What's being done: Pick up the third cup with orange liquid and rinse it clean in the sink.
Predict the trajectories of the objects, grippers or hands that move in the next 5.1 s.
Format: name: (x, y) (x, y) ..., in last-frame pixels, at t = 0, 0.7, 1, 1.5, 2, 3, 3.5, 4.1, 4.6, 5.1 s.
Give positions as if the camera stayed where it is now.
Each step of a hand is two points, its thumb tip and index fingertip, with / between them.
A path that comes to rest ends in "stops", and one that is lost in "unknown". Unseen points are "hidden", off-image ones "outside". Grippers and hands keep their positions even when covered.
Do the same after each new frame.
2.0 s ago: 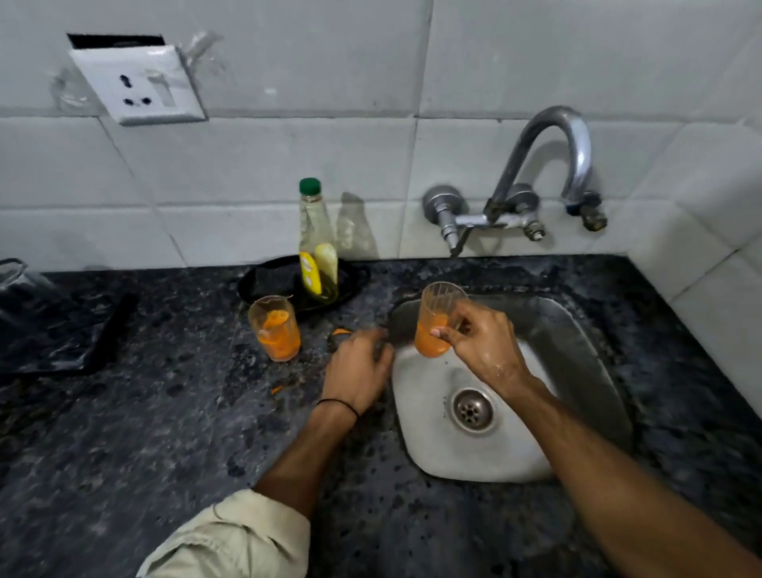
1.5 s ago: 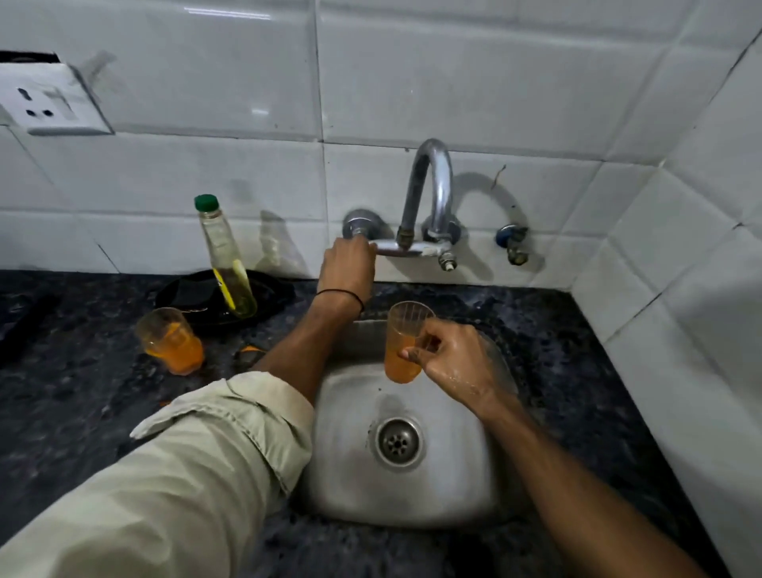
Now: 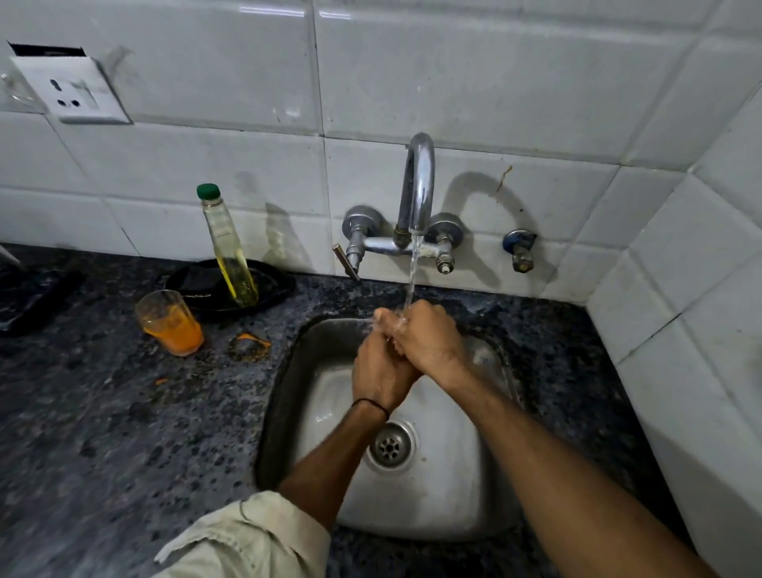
tall ribbed clear glass: (394, 346) (384, 369) (391, 350) (383, 345) (398, 334) (396, 376) (386, 417) (398, 368) (393, 367) (388, 364)
left hand: (426, 345)/(408, 328) (416, 372)/(413, 353) (423, 365)/(405, 340) (408, 371)/(396, 345) (400, 343)/(394, 326) (386, 393)/(376, 362) (397, 420)/(404, 401) (425, 379)/(426, 363) (415, 374)/(413, 356) (416, 366)/(406, 344)
right hand: (378, 306)/(396, 341) (364, 326)/(379, 355) (379, 310)/(389, 338) (365, 327)/(378, 352) (390, 355)/(375, 351) (408, 348)/(400, 360) (349, 358)/(380, 381) (381, 330)/(395, 356) (373, 322)/(395, 348) (365, 318)/(386, 348)

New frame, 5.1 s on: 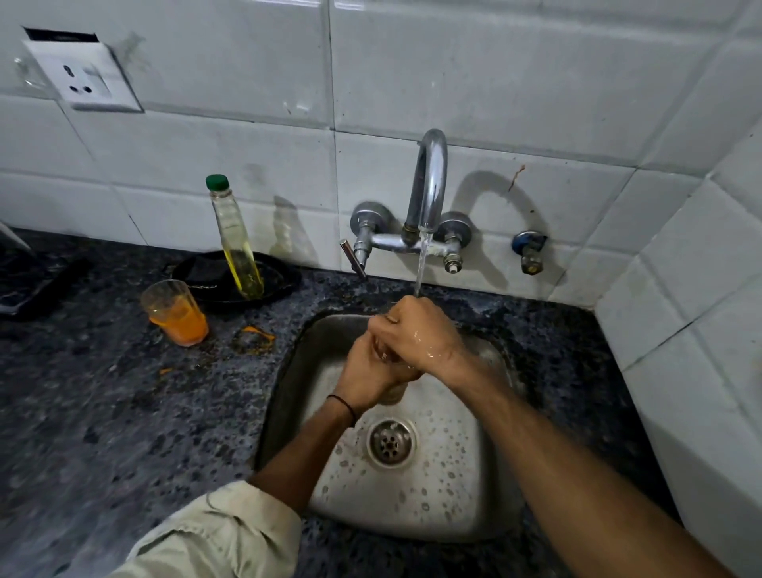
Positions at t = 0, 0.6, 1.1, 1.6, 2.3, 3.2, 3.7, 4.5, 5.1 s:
tall ribbed clear glass: (392, 362) (394, 353) (388, 419) (393, 364) (397, 345) (401, 340) (408, 355) (390, 340) (388, 358)
left hand: (420, 366)/(411, 343) (411, 365)/(398, 328) (390, 442)/(386, 405) (408, 363)/(398, 354) (401, 385)/(409, 332) (409, 362)/(407, 329) (409, 385)/(415, 338) (413, 369)/(405, 348) (370, 353)/(393, 355)
right hand: (370, 316)/(391, 346) (389, 313)/(388, 344) (385, 383)/(380, 399) (376, 332)/(389, 365) (453, 359)/(394, 355) (393, 374)/(387, 384) (420, 388)/(385, 369) (376, 344)/(391, 364) (382, 346)/(391, 359)

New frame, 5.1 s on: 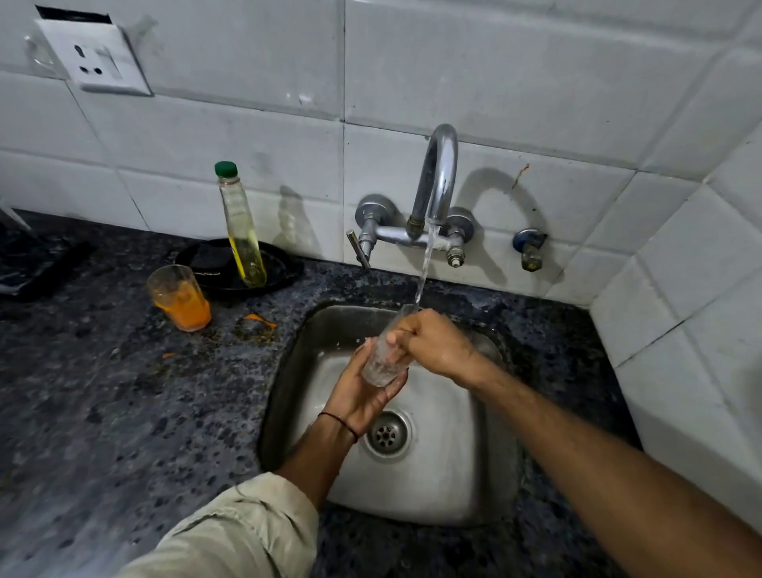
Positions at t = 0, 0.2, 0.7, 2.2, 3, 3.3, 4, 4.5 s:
tall ribbed clear glass: (391, 348) (382, 359) (384, 367) (384, 359) (388, 365) (388, 356) (381, 348) (393, 342)
left hand: (373, 343)/(394, 346) (383, 348)/(401, 354) (381, 353)/(401, 358) (386, 344)/(404, 360) (379, 350)/(402, 357) (385, 345)/(398, 349) (378, 346)/(398, 353) (371, 297)/(372, 300)
right hand: (386, 335)/(394, 348) (396, 371)/(383, 372) (397, 384)/(384, 381) (370, 334)/(399, 359) (375, 321)/(397, 353) (367, 322)/(398, 353) (368, 360)/(380, 370) (413, 316)/(387, 327)

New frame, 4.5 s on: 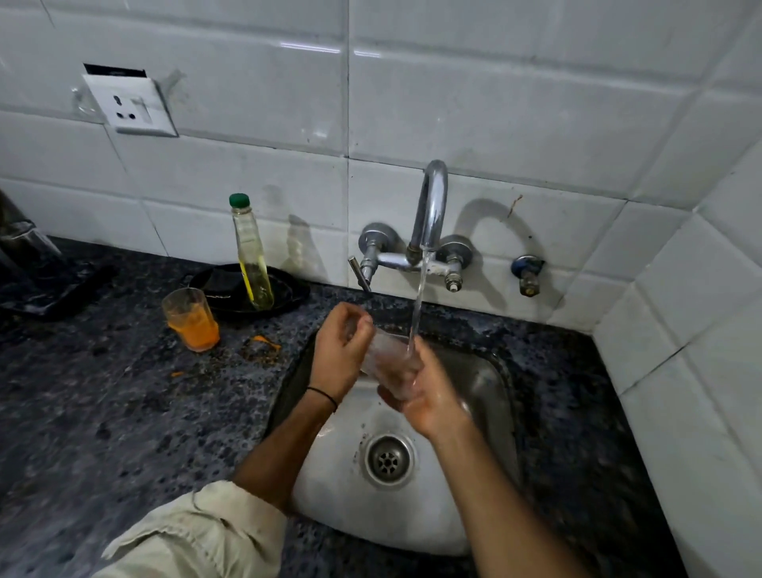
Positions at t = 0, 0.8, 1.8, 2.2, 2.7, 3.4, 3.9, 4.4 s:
tall ribbed clear glass: (391, 364) (385, 394) (388, 387) (387, 371) (385, 373) (387, 384) stops
left hand: (369, 319)/(369, 322) (377, 355)/(401, 383) (391, 364)/(417, 387) (373, 359)/(403, 364) (375, 361)/(397, 366) (381, 377)/(403, 386) (378, 388)/(397, 392) (375, 378)/(390, 383)
right hand: (410, 339)/(386, 349) (382, 336)/(385, 347) (372, 353)/(384, 356) (365, 349)/(382, 362) (368, 354)/(399, 380) (378, 388)/(379, 394) (375, 392)/(382, 397) (378, 380)/(387, 398)

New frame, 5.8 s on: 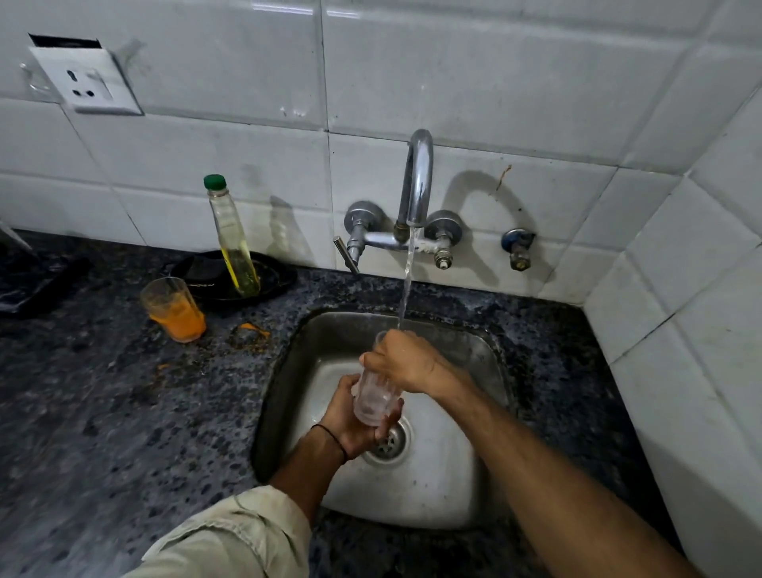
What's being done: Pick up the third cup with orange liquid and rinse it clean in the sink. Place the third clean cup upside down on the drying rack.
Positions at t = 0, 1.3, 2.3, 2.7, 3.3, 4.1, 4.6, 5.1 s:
tall ribbed clear glass: (379, 384) (388, 334) (383, 329) (384, 360) (339, 348) (35, 253) (29, 231) (34, 241)
left hand: (372, 375)/(399, 386) (352, 259)/(349, 260) (377, 294)/(371, 288) (406, 361)/(390, 318) (359, 350)/(338, 302) outside (7, 316)/outside (9, 319)/outside
right hand: (360, 357)/(381, 372) (367, 324)/(393, 340) (405, 324)/(406, 339) (404, 376)/(388, 385) (307, 376)/(330, 334) outside outside/(6, 228) outside/(29, 238)

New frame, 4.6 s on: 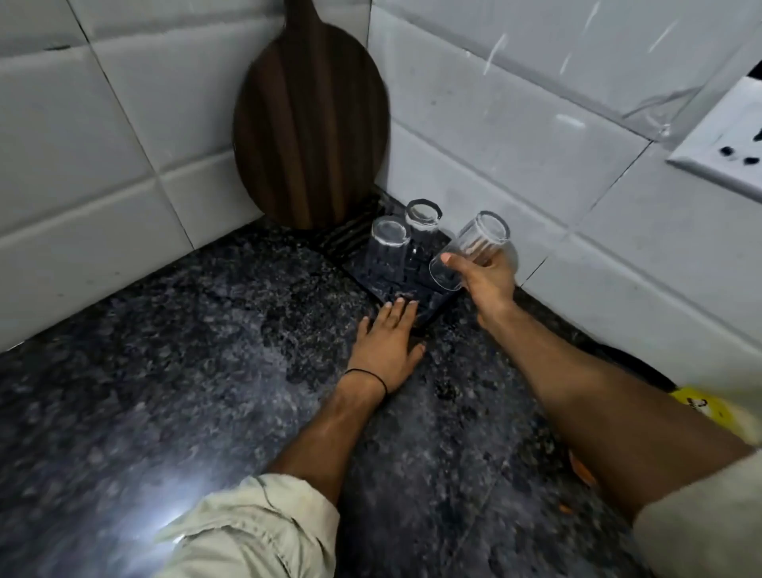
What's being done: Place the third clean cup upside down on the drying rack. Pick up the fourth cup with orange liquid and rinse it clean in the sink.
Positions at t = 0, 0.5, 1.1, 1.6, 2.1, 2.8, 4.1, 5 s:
tall ribbed clear glass: (469, 250) (450, 251) (439, 258) stops
clear drinking glass: (581, 467) (581, 467) (581, 467) (614, 453) outside outside outside outside
left hand: (422, 342)/(412, 298) (416, 340)/(408, 296) (432, 338)/(419, 305) (549, 471)/(540, 423) outside outside outside outside
right hand: (442, 258)/(467, 247) (424, 266)/(456, 252) (533, 326)/(540, 300) (611, 466)/(646, 420) outside outside outside outside

